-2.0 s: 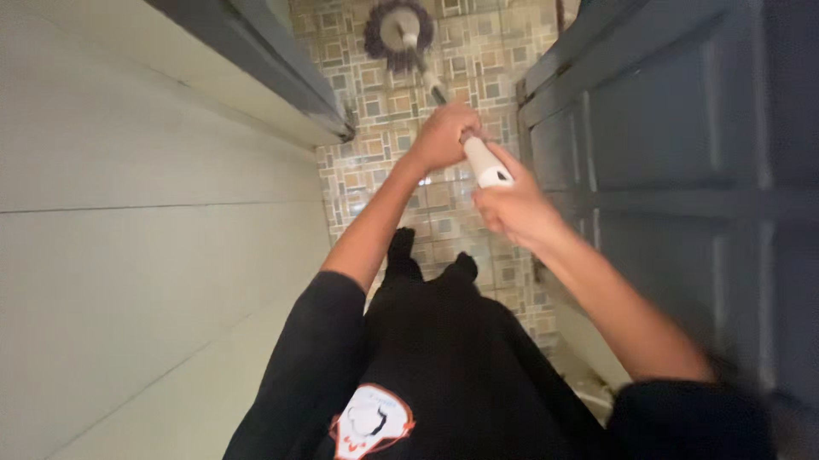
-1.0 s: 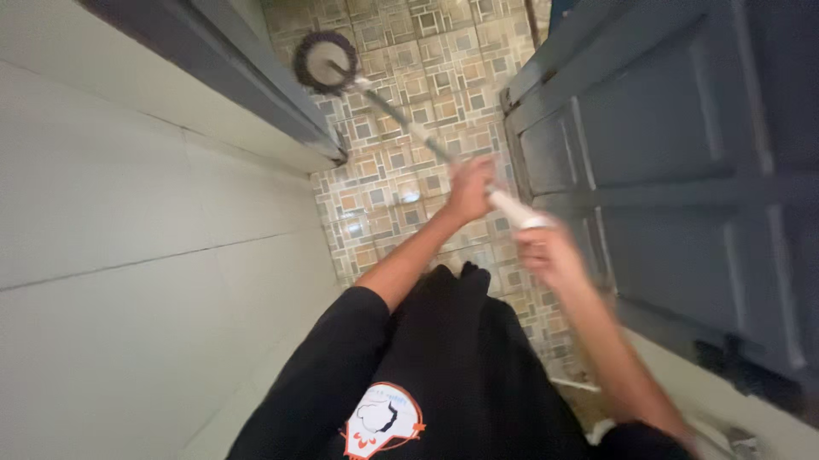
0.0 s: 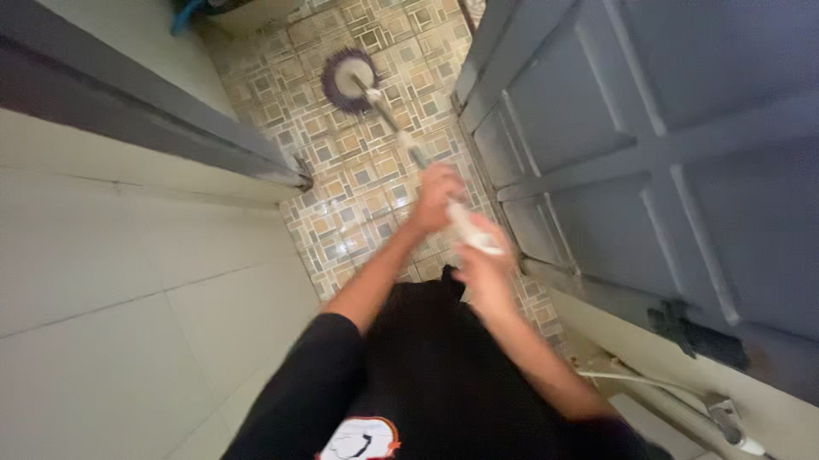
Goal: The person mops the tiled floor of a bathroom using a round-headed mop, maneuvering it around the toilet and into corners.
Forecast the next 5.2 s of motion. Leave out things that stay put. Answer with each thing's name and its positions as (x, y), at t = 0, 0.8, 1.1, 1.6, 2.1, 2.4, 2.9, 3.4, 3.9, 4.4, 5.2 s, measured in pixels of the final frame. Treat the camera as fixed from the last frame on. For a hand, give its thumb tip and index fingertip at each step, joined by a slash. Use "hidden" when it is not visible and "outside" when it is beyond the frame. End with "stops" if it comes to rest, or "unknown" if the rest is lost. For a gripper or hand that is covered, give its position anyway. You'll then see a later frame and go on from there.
round-headed purple spin mop: (404, 139) (421, 130) (461, 104) (369, 29) outside outside (344, 0) (342, 7) (387, 20) (476, 80) (468, 139)
left hand: (471, 204)/(460, 198) (458, 197)/(456, 182) (536, 167)/(517, 164) (417, 118)/(410, 107) (353, 85)/(350, 74) (416, 88)/(408, 80) (394, 98)/(394, 87) (381, 102)/(371, 91) (430, 104)/(422, 93) (532, 148)/(522, 140) (504, 202)/(500, 199)
right hand: (461, 250)/(477, 220) (467, 231)/(462, 212) (562, 188)/(547, 176) (417, 137)/(417, 136) (342, 120)/(355, 100) (412, 98)/(411, 94) (396, 105)/(395, 106) (361, 121)/(368, 118) (410, 135)/(426, 104) (551, 174)/(553, 146) (511, 245)/(512, 239)

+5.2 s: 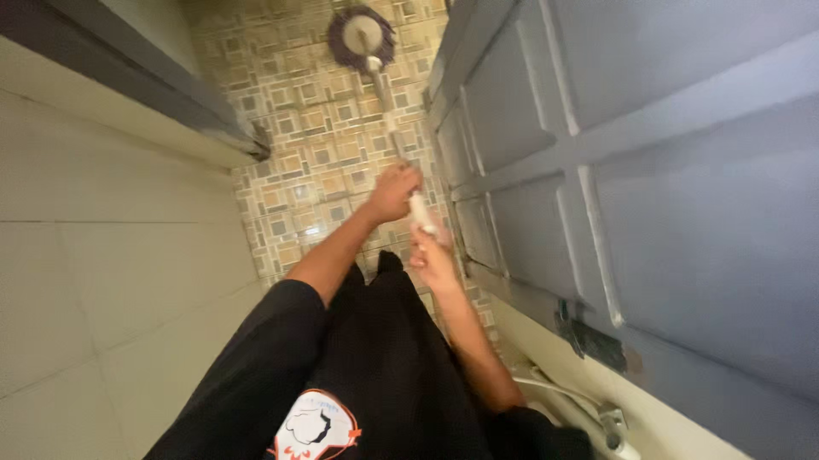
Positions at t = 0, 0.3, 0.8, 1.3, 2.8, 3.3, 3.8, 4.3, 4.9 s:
round-headed purple spin mop: (390, 123) (398, 138) (329, 138) (279, 155) (297, 216) (276, 244) (310, 344) (355, 374) (378, 336)
left hand: (424, 192)/(420, 188) (456, 215)/(456, 202) (370, 229)/(362, 212) (314, 236)/(311, 226) (336, 297)/(339, 286) (318, 303)/(319, 295) (375, 384)/(366, 381) (417, 421)/(409, 407) (452, 409)/(443, 388)
right hand: (420, 232)/(424, 227) (476, 242)/(477, 239) (364, 244)/(368, 239) (302, 269)/(315, 255) (333, 336)/(334, 326) (287, 366)/(302, 331) outside/(357, 423) outside/(427, 459) outside/(476, 438)

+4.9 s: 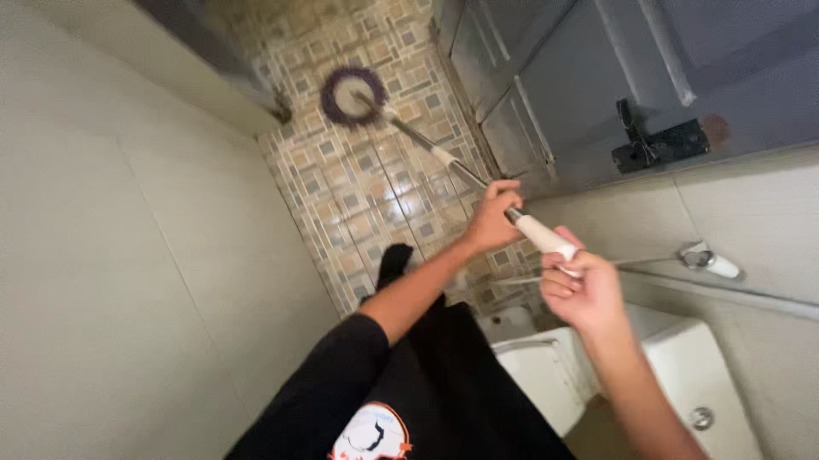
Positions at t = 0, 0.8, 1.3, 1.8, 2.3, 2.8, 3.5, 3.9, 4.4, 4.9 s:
round-headed purple spin mop: (442, 156) (432, 103) (410, 91) (395, 115) (431, 175) (497, 280) (480, 263) (440, 216) (408, 208) (451, 274)
left hand: (527, 229)/(514, 210) (480, 193)/(478, 178) (457, 182)/(459, 171) (427, 199)/(426, 189) (459, 241)/(462, 231) (547, 346)/(547, 333) (534, 324)/(519, 313) (464, 289)/(466, 279) (417, 277)/(423, 271) (489, 334)/(473, 324)
right hand: (568, 263)/(562, 228) (511, 221)/(524, 194) (487, 209)/(489, 196) (434, 229)/(439, 219) (479, 282)/(484, 263) (587, 407)/(596, 395) (575, 388)/(572, 377) (494, 341)/(492, 310) (417, 318)/(409, 310) (482, 387)/(486, 346)

